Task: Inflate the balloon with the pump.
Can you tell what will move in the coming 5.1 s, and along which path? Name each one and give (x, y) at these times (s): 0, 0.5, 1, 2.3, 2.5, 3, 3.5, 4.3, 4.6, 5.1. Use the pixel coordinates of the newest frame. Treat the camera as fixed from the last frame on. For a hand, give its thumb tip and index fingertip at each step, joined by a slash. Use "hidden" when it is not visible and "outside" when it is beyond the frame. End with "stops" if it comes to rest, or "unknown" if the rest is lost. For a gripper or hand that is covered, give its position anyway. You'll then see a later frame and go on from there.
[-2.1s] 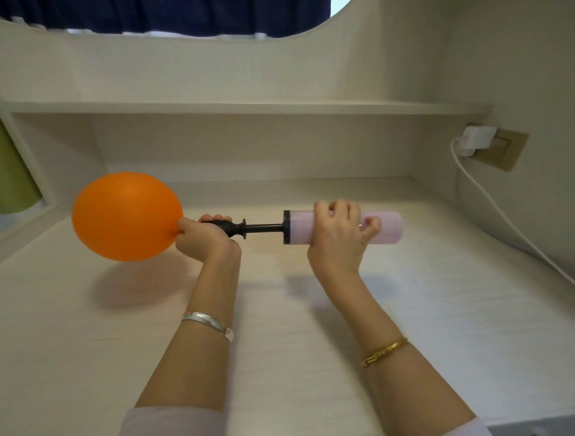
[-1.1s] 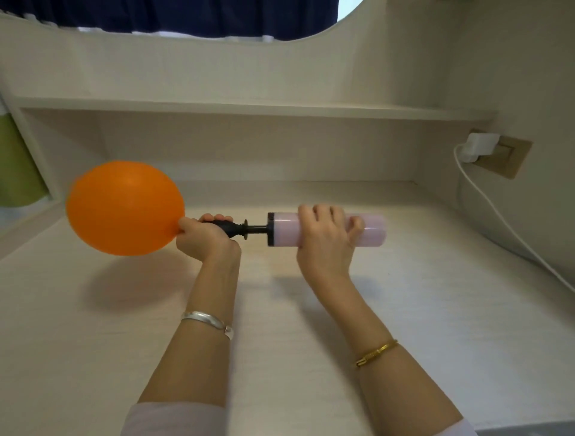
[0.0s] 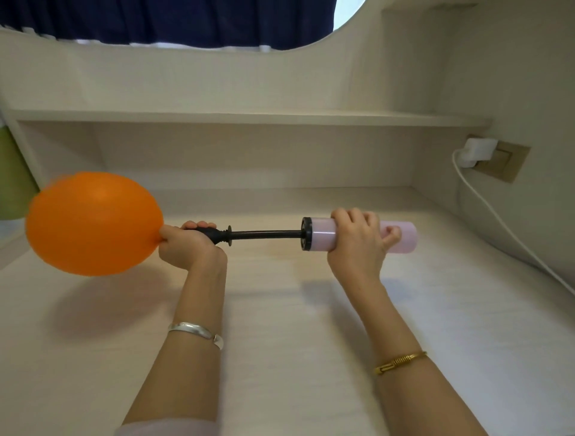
orange balloon: (94, 224) (103, 227) (128, 205) (118, 221) (125, 200) (101, 228) (97, 227) (91, 218) (123, 206) (93, 226)
pink hand pump with black nozzle: (322, 234) (322, 233) (285, 242) (305, 241) (284, 246) (311, 237) (321, 236) (329, 236) (292, 244) (325, 237)
left hand: (176, 228)/(184, 227) (179, 231)/(184, 230) (198, 227)/(205, 227) (197, 232)/(201, 230) (200, 231)/(207, 230) (182, 235)/(186, 234) (181, 236)/(186, 234) (181, 235)/(186, 234) (207, 233)/(215, 230) (181, 237)/(186, 235)
right hand: (350, 244)/(336, 223) (350, 239)/(337, 221) (318, 254)/(302, 230) (335, 254)/(321, 229) (313, 257)/(299, 232) (342, 249)/(328, 225) (350, 246)/(337, 224) (357, 245)/(344, 222) (323, 254)/(308, 230) (354, 247)/(341, 223)

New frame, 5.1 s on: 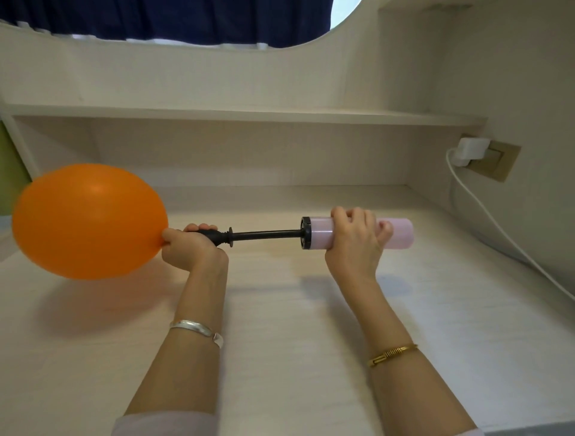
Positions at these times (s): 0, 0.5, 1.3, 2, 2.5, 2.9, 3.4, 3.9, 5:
orange balloon: (90, 221) (95, 218) (98, 227) (96, 225) (81, 217) (82, 201) (94, 205) (89, 209) (91, 214)
pink hand pump with black nozzle: (321, 233) (302, 232) (309, 232) (301, 232) (291, 238) (309, 237) (278, 239) (283, 240) (310, 234)
left hand: (178, 233)/(183, 231) (187, 228)/(193, 227) (189, 230)/(192, 228) (188, 227)/(193, 227) (178, 223)/(185, 222) (187, 225)/(191, 222) (198, 227)/(199, 221) (193, 227)/(197, 225) (187, 232)/(190, 224)
right hand: (349, 243)/(336, 220) (334, 242)/(321, 221) (342, 242)/(327, 219) (335, 243)/(320, 221) (323, 251)/(309, 227) (336, 246)/(323, 225) (310, 249)/(297, 226) (312, 250)/(300, 228) (342, 244)/(327, 222)

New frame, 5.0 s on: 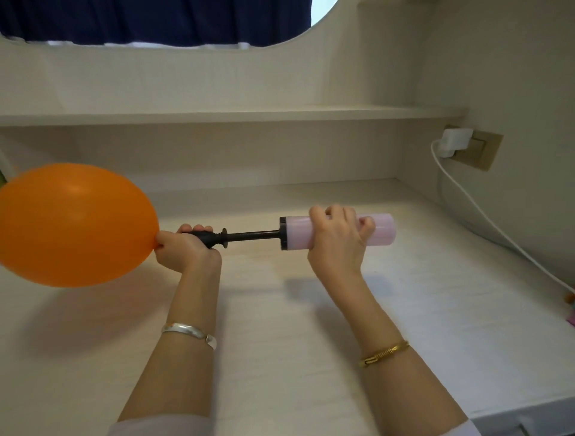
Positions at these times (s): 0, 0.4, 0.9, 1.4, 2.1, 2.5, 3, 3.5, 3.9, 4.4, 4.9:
orange balloon: (74, 225) (92, 211) (78, 225) (53, 231) (50, 222) (93, 211) (72, 212) (55, 224) (90, 206) (107, 208) (129, 221)
pink hand pump with black nozzle: (299, 233) (268, 241) (282, 234) (297, 229) (298, 230) (267, 239) (295, 233) (298, 231) (266, 239) (267, 245) (272, 252)
left hand: (174, 237)/(178, 229) (186, 235)/(194, 231) (177, 236)/(182, 231) (158, 238)/(164, 233) (160, 237)/(163, 230) (190, 235)/(195, 228) (175, 235)/(182, 227) (164, 233)/(172, 227) (189, 234)/(197, 228) (192, 232)/(201, 228) (196, 240)/(200, 235)
right hand: (331, 241)/(315, 219) (300, 249)/(283, 226) (313, 245)/(296, 221) (329, 238)/(312, 215) (327, 236)/(312, 216) (299, 246)/(284, 226) (324, 239)/(310, 219) (327, 237)/(313, 215) (299, 248)/(285, 230) (289, 251)/(250, 230) (284, 257)/(250, 232)

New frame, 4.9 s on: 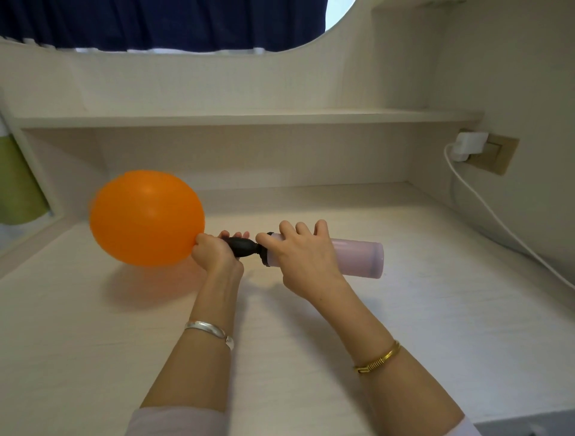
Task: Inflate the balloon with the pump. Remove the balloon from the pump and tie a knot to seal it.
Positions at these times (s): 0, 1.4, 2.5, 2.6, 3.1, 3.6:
orange balloon: (147, 218) (245, 182) (291, 177) (282, 170) (294, 164) (242, 172)
pink hand pump with black nozzle: (283, 252) (280, 275) stops
left hand: (210, 238)/(214, 233) (239, 230)/(251, 235) (261, 229)/(267, 229) (261, 222)/(269, 227) (248, 193)/(254, 215) (269, 182)/(283, 200)
right hand: (294, 256)/(262, 231) (256, 263)/(273, 252) (273, 238)/(243, 214) (271, 232)/(239, 204) (263, 191)/(269, 190) (294, 160)/(291, 159)

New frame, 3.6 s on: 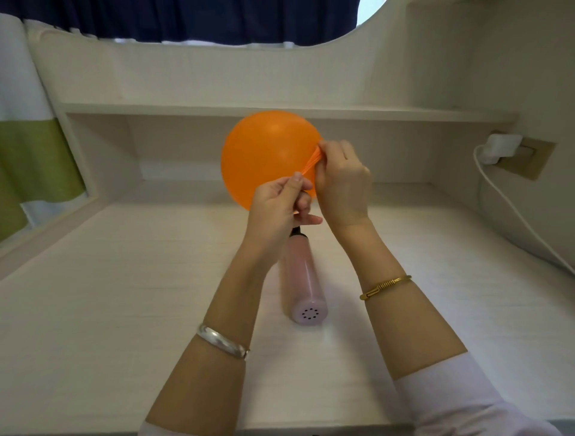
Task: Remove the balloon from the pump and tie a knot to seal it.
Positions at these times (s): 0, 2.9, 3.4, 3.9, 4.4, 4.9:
orange balloon: (273, 162) (280, 254) (264, 217) (275, 236) (272, 239) (247, 241)
left hand: (299, 173)/(313, 190) (277, 183)/(282, 181) (267, 146)/(268, 142) (273, 157)/(270, 155) (280, 167)/(273, 166) (278, 193)/(276, 181)
right hand: (324, 153)/(321, 152) (280, 178)/(270, 171) (269, 156)/(265, 148) (278, 166)/(274, 166) (276, 174)/(272, 175) (271, 185)/(267, 187)

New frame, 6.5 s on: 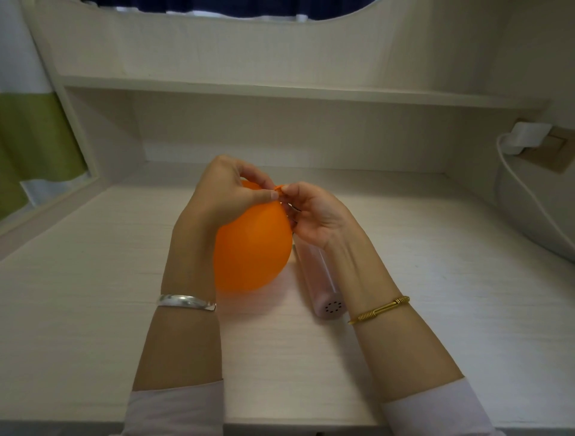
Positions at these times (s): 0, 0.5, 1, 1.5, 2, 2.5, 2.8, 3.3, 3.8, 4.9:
orange balloon: (244, 237) (247, 239) (250, 237) (255, 237) (257, 238) (256, 239) (258, 240) (259, 228) (256, 232) (255, 224)
left hand: (282, 188)/(279, 185) (283, 187)/(280, 183) (282, 187)/(285, 181) (285, 182)/(283, 175) (283, 181)/(283, 179) (280, 178)/(279, 176) (281, 178)/(282, 175) (272, 159)/(273, 157) (264, 162)/(269, 166) (265, 180)/(269, 181)
right hand: (279, 194)/(280, 192) (282, 195)/(285, 193) (284, 193)/(289, 192) (283, 191)/(290, 191) (284, 192)/(291, 193) (281, 189)/(286, 191) (282, 191)/(286, 194) (277, 173)/(272, 166) (266, 173)/(265, 170) (270, 186)/(270, 187)

